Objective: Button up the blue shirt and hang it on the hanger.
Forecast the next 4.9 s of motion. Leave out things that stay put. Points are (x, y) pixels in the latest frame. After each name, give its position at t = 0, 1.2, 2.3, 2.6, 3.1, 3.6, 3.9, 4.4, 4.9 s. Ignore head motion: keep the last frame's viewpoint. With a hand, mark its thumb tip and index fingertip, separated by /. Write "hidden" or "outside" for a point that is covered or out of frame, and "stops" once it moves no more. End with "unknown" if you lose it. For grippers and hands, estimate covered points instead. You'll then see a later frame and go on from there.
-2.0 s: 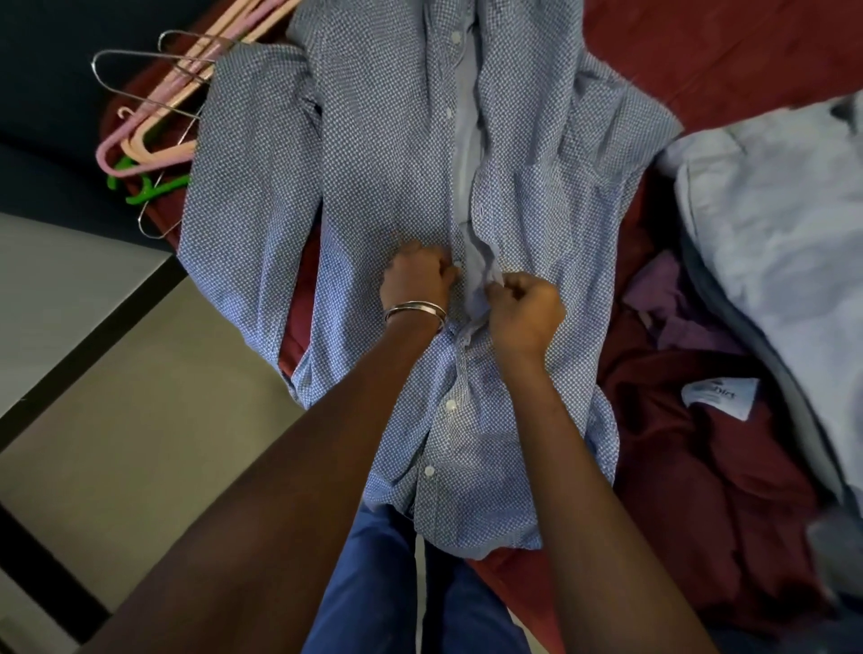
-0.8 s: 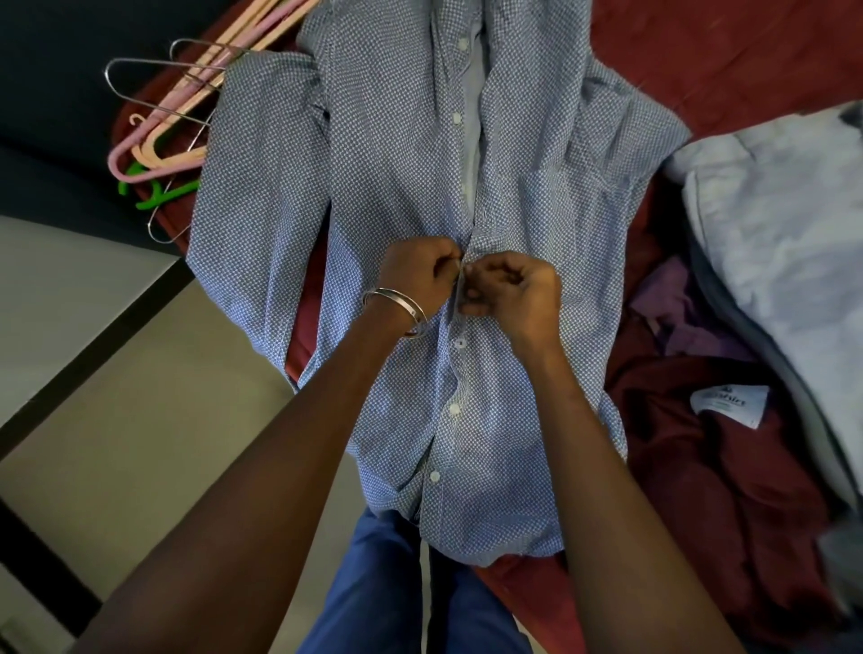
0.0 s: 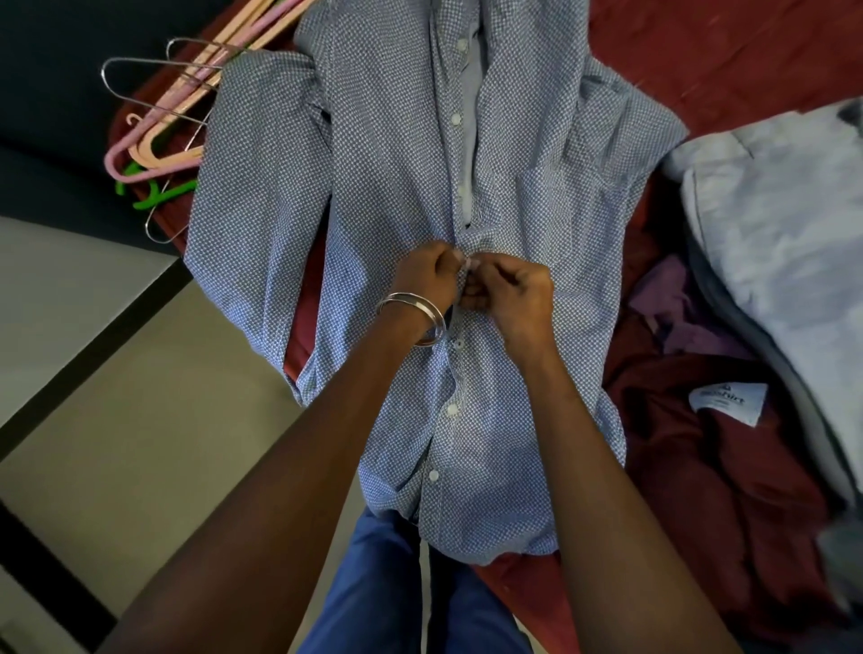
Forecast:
blue patterned shirt: (461, 263) (447, 292) (451, 300) stops
left hand: (454, 250)/(454, 264) (292, 381)/(257, 385) (444, 300)/(436, 298) (447, 293)/(442, 295) (444, 292)/(446, 295) (445, 287)/(439, 294) (448, 285)/(444, 291) (440, 290)/(440, 301) (423, 259)/(431, 248)
right hand: (478, 265)/(466, 266) (569, 417)/(599, 412) (478, 319)/(489, 313) (465, 294)/(464, 295) (466, 297)/(459, 297) (462, 300)/(454, 301) (462, 305)/(460, 301) (455, 308)/(451, 304) (504, 261)/(496, 253)

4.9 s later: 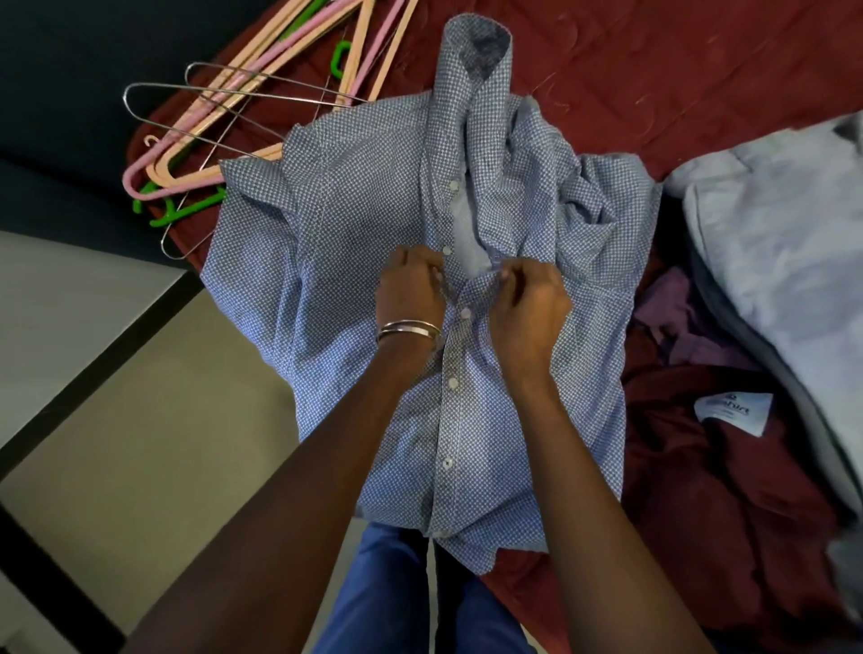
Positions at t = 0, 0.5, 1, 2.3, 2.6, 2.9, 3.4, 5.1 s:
blue patterned shirt: (458, 317) (462, 323) (462, 323) (457, 307) (461, 303) (461, 300) (460, 295) (419, 286)
metal wire hanger: (247, 119) (247, 119) (247, 119) (247, 119) (247, 119) (247, 119) (247, 119) (189, 39)
left hand: (431, 273)/(439, 262) (445, 248)/(444, 247) (449, 240)/(443, 243) (415, 71)/(407, 90) (433, 57)/(402, 93) (417, 34)/(403, 72) (353, 38)/(362, 80) outside
right hand: (511, 274)/(503, 267) (494, 284)/(521, 264) (513, 261)/(511, 255) (551, 75)/(578, 114) (577, 56)/(572, 90) (589, 67)/(588, 71) (605, 54)/(612, 30) (410, 42)/(409, 55)

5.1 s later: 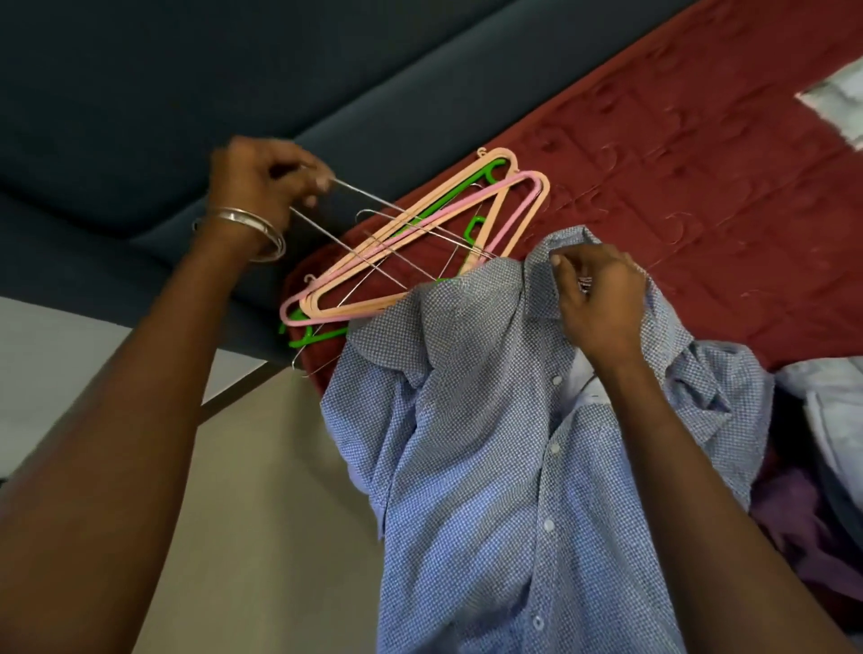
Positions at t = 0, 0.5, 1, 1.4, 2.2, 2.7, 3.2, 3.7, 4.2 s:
blue patterned shirt: (539, 458) (566, 506) (576, 569) (576, 569) (587, 505) (577, 478) (594, 481) (598, 459) (594, 461)
metal wire hanger: (384, 236) (336, 179) (211, 206) (488, 272) (712, 276) (635, 327) (791, 153) (628, 290) (585, 265)
left hand: (322, 181)/(331, 176) outside/(232, 12) outside (272, 184)/(251, 187) (511, 288)/(511, 292) (567, 280)/(498, 272) (522, 252)/(503, 270) (481, 214)/(477, 215) (556, 208)/(547, 197)
right hand: (559, 252)/(551, 255) (552, 259)/(547, 247) (454, 378)/(467, 297) (492, 369)/(516, 260) (677, 314)/(685, 303) (643, 347)/(644, 341) (824, 156)/(830, 139) (650, 313)/(645, 302) (609, 256)/(624, 216)

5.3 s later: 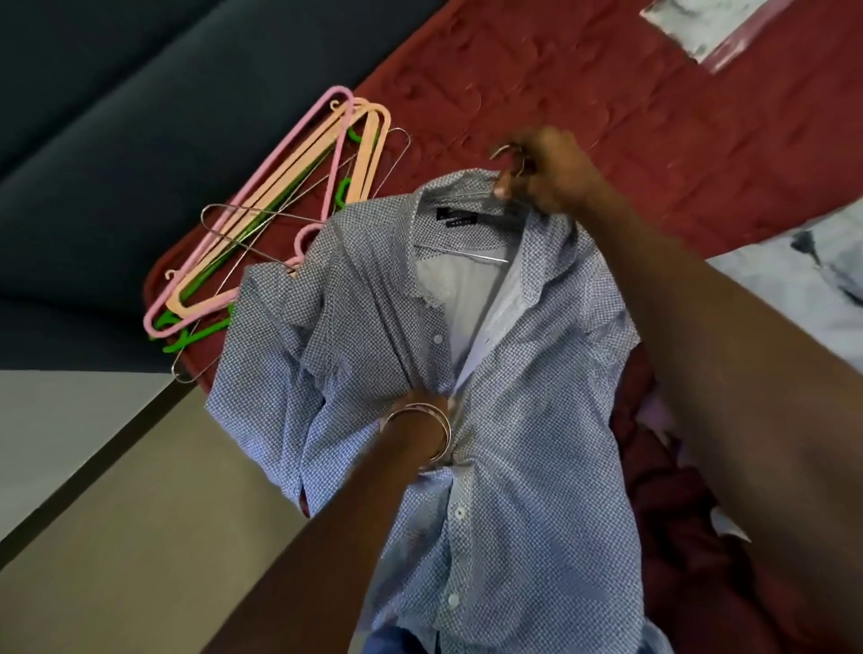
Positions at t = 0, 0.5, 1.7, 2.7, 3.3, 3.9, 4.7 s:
blue patterned shirt: (458, 418) (465, 394) (468, 394) (456, 413) stops
metal wire hanger: (485, 236) (470, 225) stops
left hand: (443, 419)/(427, 409) (418, 191)/(414, 181) (434, 189)/(425, 154) (457, 295)/(450, 294) (479, 285)/(468, 289) (468, 284)/(461, 288) (464, 275)/(458, 292)
right hand: (497, 197)/(492, 165) (480, 157)/(483, 135) (511, 230)/(537, 184) (482, 312)/(475, 311) (491, 311)/(495, 290) (487, 297)/(472, 309) (478, 296)/(476, 285)

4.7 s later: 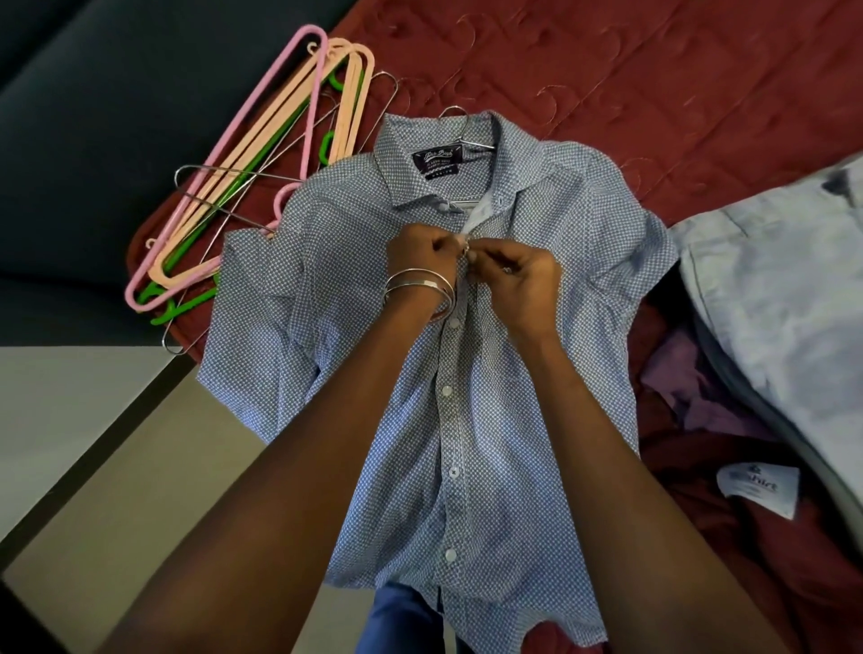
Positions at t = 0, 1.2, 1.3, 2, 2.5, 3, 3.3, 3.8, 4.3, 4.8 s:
left hand: (458, 233)/(452, 252) (462, 239)/(456, 263) (466, 240)/(462, 261) (475, 237)/(469, 253) (473, 255)/(467, 251) (466, 252)/(465, 252) (462, 255)/(456, 251) (465, 255)/(459, 263) (461, 253)/(447, 233) (441, 211)/(437, 195)
right hand: (473, 256)/(471, 243) (478, 260)/(468, 257) (479, 256)/(471, 258) (481, 259)/(478, 250) (473, 258)/(476, 247) (470, 265)/(476, 248) (472, 263)/(473, 248) (475, 264)/(471, 253) (473, 262)/(469, 256) (501, 210)/(491, 247)

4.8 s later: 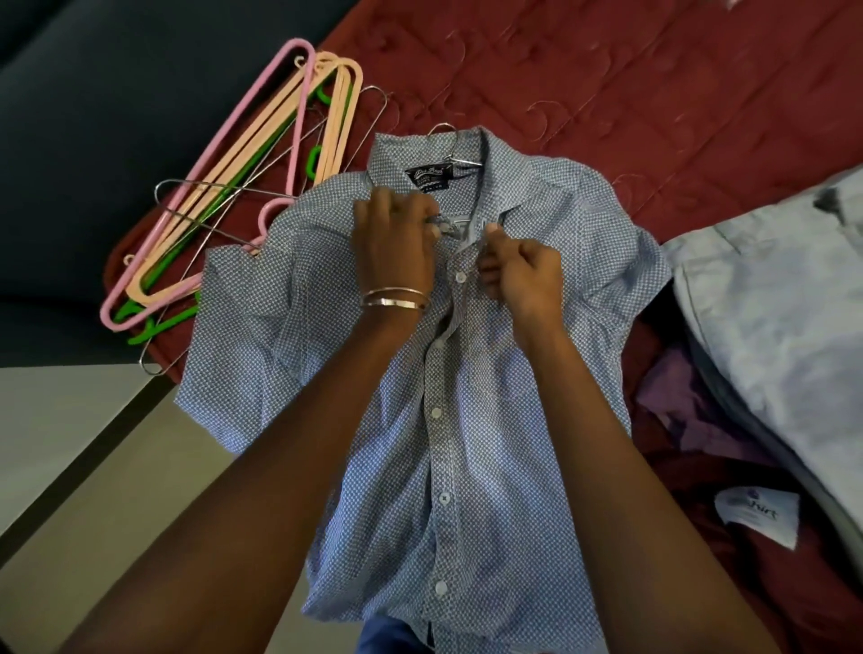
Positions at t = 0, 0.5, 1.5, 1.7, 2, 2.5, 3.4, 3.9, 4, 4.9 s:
left hand: (431, 227)/(426, 211) (457, 190)/(446, 181) (446, 211)/(441, 197) (448, 214)/(441, 187) (449, 212)/(434, 183) (425, 195)/(410, 179) (427, 225)/(430, 216) (440, 216)/(438, 183) (438, 212)/(441, 174) (365, 251)/(332, 202)
right hand: (492, 227)/(482, 264) (463, 214)/(466, 226) (468, 229)/(460, 219) (456, 223)/(456, 215) (460, 226)/(460, 217) (446, 232)/(442, 228) (451, 229)/(451, 251) (456, 230)/(459, 234) (461, 223)/(459, 227) (450, 144)/(445, 134)

